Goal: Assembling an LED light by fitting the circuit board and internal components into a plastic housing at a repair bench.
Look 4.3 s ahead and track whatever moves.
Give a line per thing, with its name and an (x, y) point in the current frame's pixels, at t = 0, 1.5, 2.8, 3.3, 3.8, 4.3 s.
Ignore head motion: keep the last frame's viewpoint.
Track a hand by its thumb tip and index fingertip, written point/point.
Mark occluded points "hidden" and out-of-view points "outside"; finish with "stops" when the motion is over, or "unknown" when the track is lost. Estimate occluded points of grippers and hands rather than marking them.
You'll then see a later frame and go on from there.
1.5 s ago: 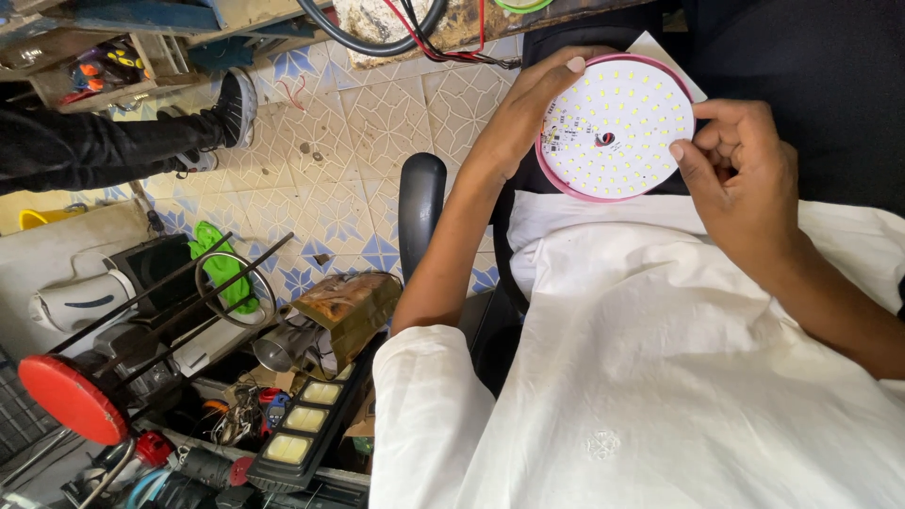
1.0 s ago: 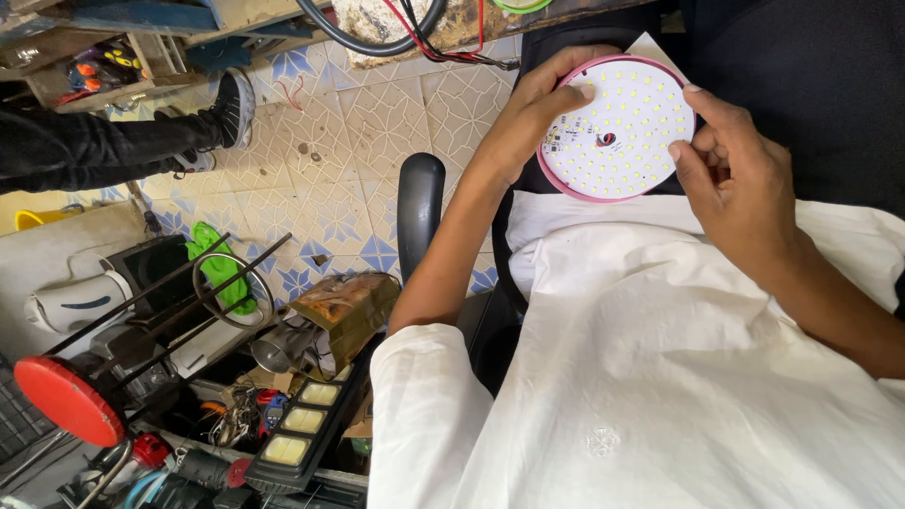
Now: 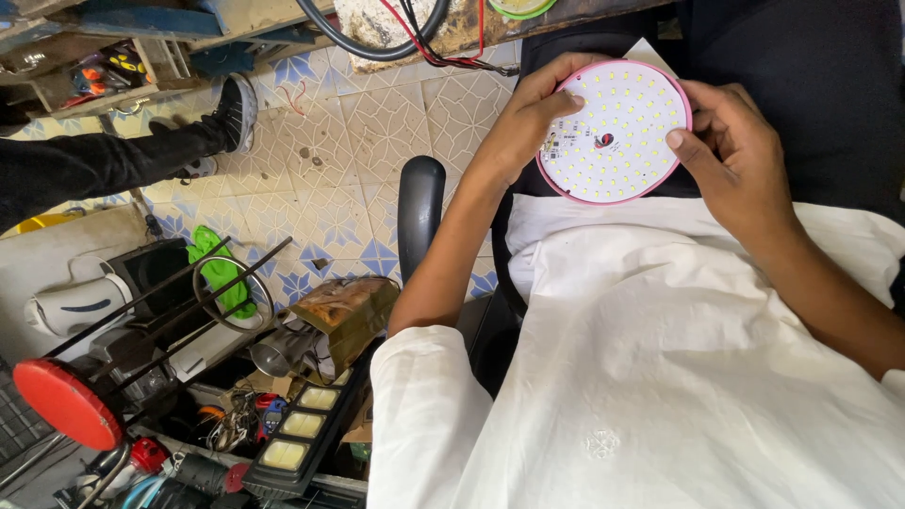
left hand: (580, 104)/(609, 66) (597, 96)/(609, 55) (553, 120)/(575, 85) stops
right hand: (670, 131)/(676, 85) (637, 168)/(683, 82) (651, 164)/(664, 114) (653, 167)/(670, 108) (654, 165)/(661, 129) (657, 181)/(677, 114)

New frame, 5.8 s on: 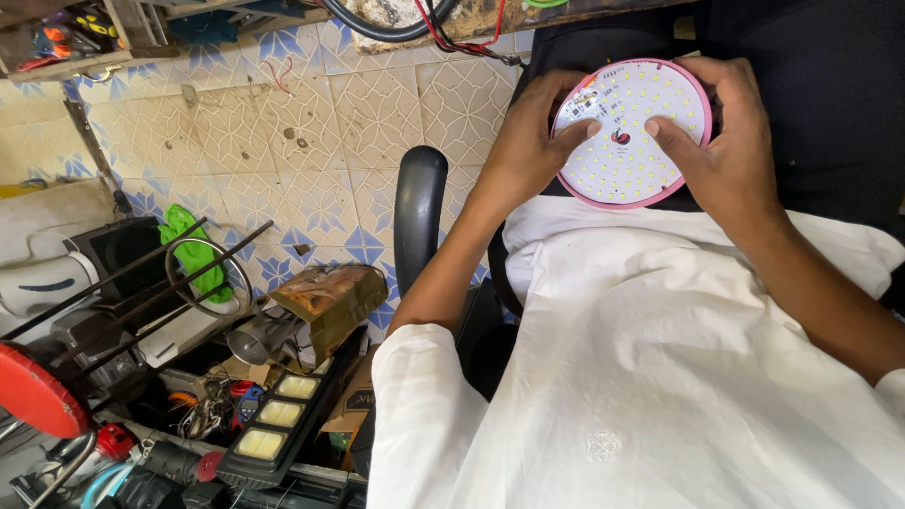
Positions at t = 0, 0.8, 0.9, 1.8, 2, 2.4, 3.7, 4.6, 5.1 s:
round white LED circuit board: (629, 133) (638, 144) (638, 140) (623, 139) (623, 140) (622, 143) (632, 125) (637, 108) (642, 105)
pink round plastic lamp housing: (632, 134) (641, 145) (642, 141) (627, 139) (625, 142) (625, 144) (637, 127) (642, 108) (647, 105)
left hand: (597, 123)/(591, 89) (611, 126)/(608, 77) (622, 120)/(613, 73) (611, 102)/(608, 80) (613, 104)/(611, 76) (614, 106)/(611, 80) (607, 145)/(603, 63) (606, 114)/(605, 42) (605, 108)/(606, 36)
right hand: (648, 121)/(673, 67) (656, 95)/(657, 63) (653, 94)/(655, 62) (638, 96)/(635, 57) (631, 98)/(634, 63) (631, 100)/(634, 65) (641, 163)/(684, 59) (634, 157)/(663, 64) (634, 157)/(671, 70)

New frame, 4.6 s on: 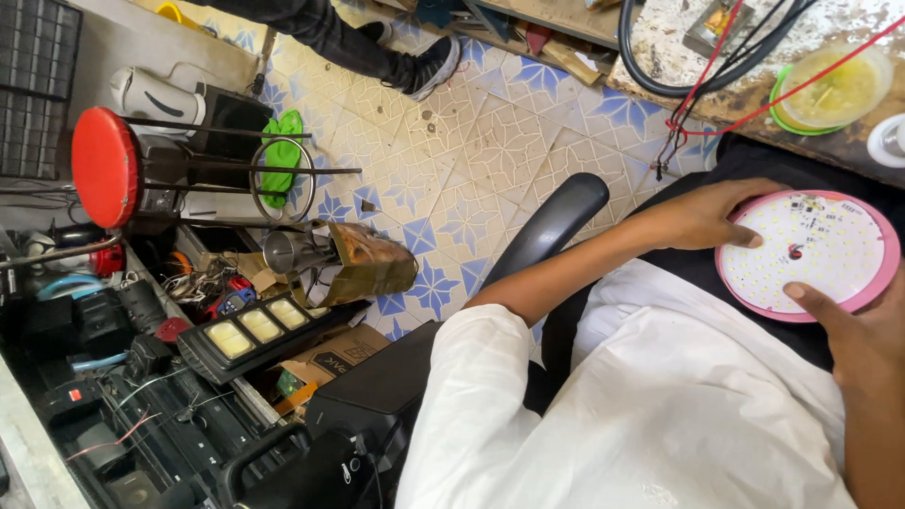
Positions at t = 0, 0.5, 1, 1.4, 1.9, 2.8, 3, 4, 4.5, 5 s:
left hand: (761, 245)/(794, 192) (759, 241)/(795, 189) (759, 240)/(794, 186) (760, 233)/(796, 181) (742, 236)/(804, 180) (796, 235)/(806, 185) (796, 236)/(806, 186) (777, 234)/(810, 188) (761, 238)/(809, 190) (798, 224)/(801, 199)
right hand: (791, 283)/(860, 228) (791, 283)/(863, 236) (793, 281)/(859, 235) (800, 276)/(873, 233) (813, 269)/(882, 225) (816, 261)/(880, 221) (818, 262)/(875, 220) (818, 254)/(866, 225) (808, 274)/(870, 219) (830, 259)/(877, 220)

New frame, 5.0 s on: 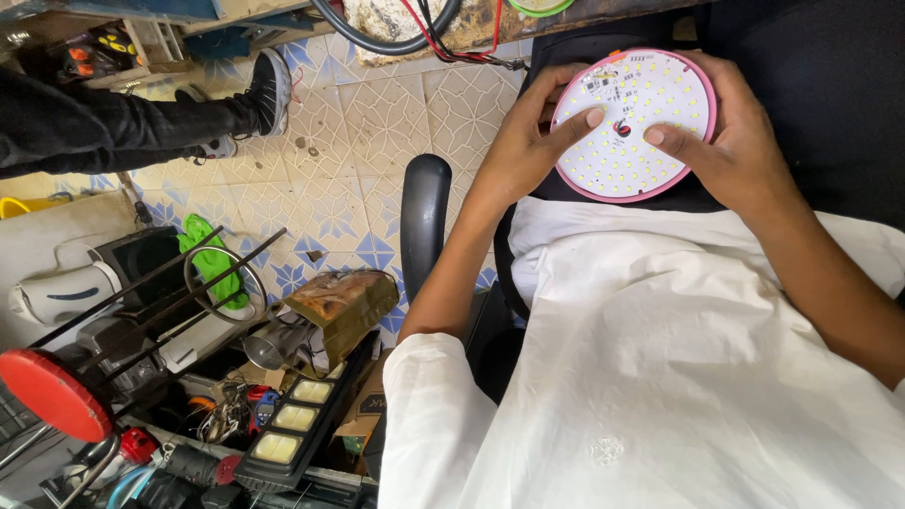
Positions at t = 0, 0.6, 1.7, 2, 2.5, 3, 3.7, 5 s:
round white LED circuit board: (631, 123) (630, 122) (630, 125) (631, 127) (630, 134) (657, 124) (654, 80) (655, 83)
left hand: (601, 115)/(596, 79) (624, 138)/(597, 59) (605, 111)/(598, 73) (604, 108)/(607, 73) (583, 92)/(604, 71) (570, 142)/(623, 63) (593, 113)/(613, 92) (587, 113)/(615, 90)
right hand: (649, 131)/(675, 56) (649, 142)/(676, 52) (618, 146)/(647, 128) (621, 144)/(638, 137) (641, 142)/(649, 138) (661, 120)/(668, 124) (664, 119)/(666, 102) (631, 103)/(633, 102)

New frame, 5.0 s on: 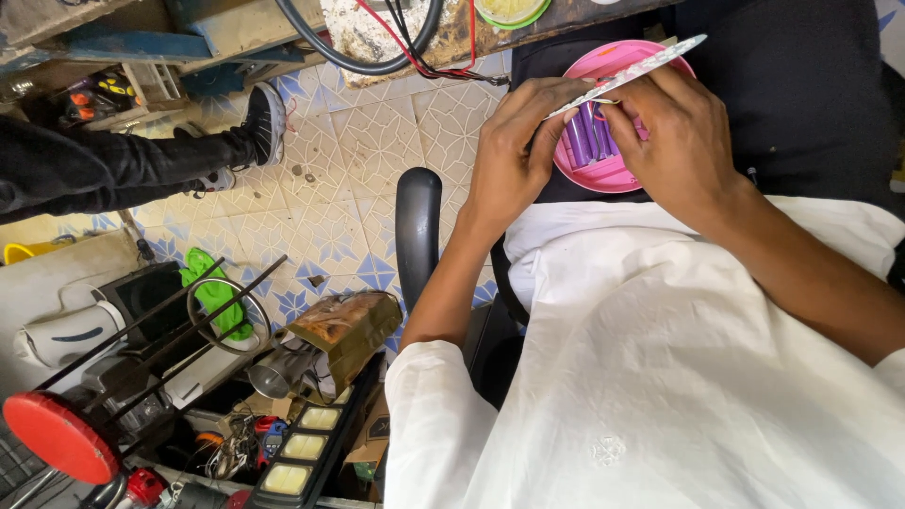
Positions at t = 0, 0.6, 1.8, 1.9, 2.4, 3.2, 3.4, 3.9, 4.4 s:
round white LED circuit board: (625, 76) (622, 78) (641, 95) (640, 96) (632, 112) (617, 112) (613, 109) (600, 101) (615, 107)
left hand: (563, 110)/(588, 87) (563, 114)/(588, 90) (555, 149)/(603, 102) (559, 146)/(603, 103) (608, 138)/(605, 104) (596, 127)/(599, 118) (592, 128)/(599, 118) (592, 116)/(597, 108) (605, 122)/(614, 103)
right hand: (607, 100)/(609, 99) (614, 87)/(624, 100) (635, 100)/(646, 125) (639, 104)/(662, 139) (623, 122)/(653, 145) (610, 118)/(632, 121) (614, 116)/(634, 128) (625, 106)/(622, 109) (623, 107)/(634, 115)

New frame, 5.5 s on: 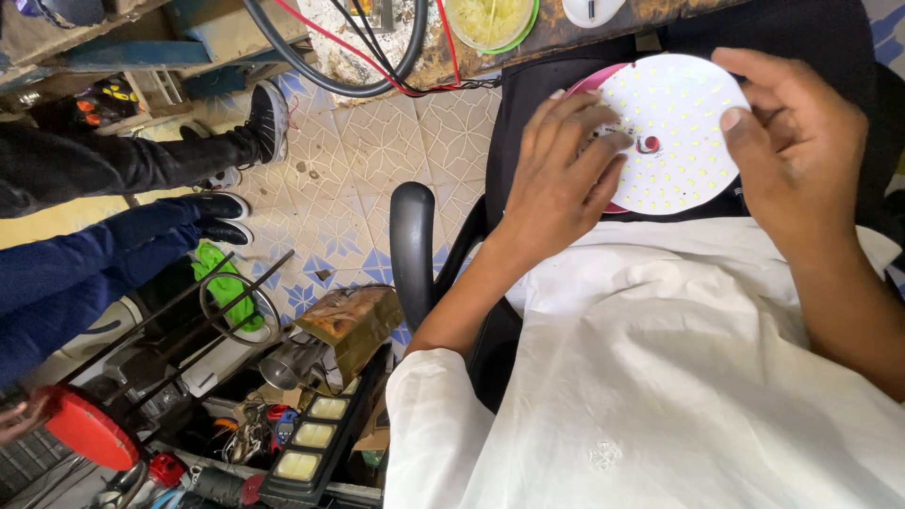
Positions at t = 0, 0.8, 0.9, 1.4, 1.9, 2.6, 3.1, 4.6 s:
round white LED circuit board: (667, 134) (642, 129) (637, 131) (625, 158) (590, 164) (543, 235) (536, 238) (211, 271)
pink round plastic lamp housing: (629, 136) (619, 138) (617, 140) (573, 179) (578, 167) (548, 228) (545, 232) (262, 260)
flat white rectangular panel: hidden hidden hidden hidden (609, 91) (563, 130) (562, 152) (226, 125)
left hand: (614, 154)/(622, 137) (561, 121)/(569, 81) (558, 121)/(569, 82) (528, 128)/(546, 106) (509, 157)/(512, 121) (461, 206)/(479, 170) (470, 213)/(479, 176) (132, 170)/(192, 120)
right hand: (725, 116)/(721, 60) (703, 121)/(711, 73) (698, 123)/(708, 76) (690, 136)/(688, 94) (674, 152)/(659, 126) (582, 187)/(569, 101) (593, 170)/(552, 173) unknown

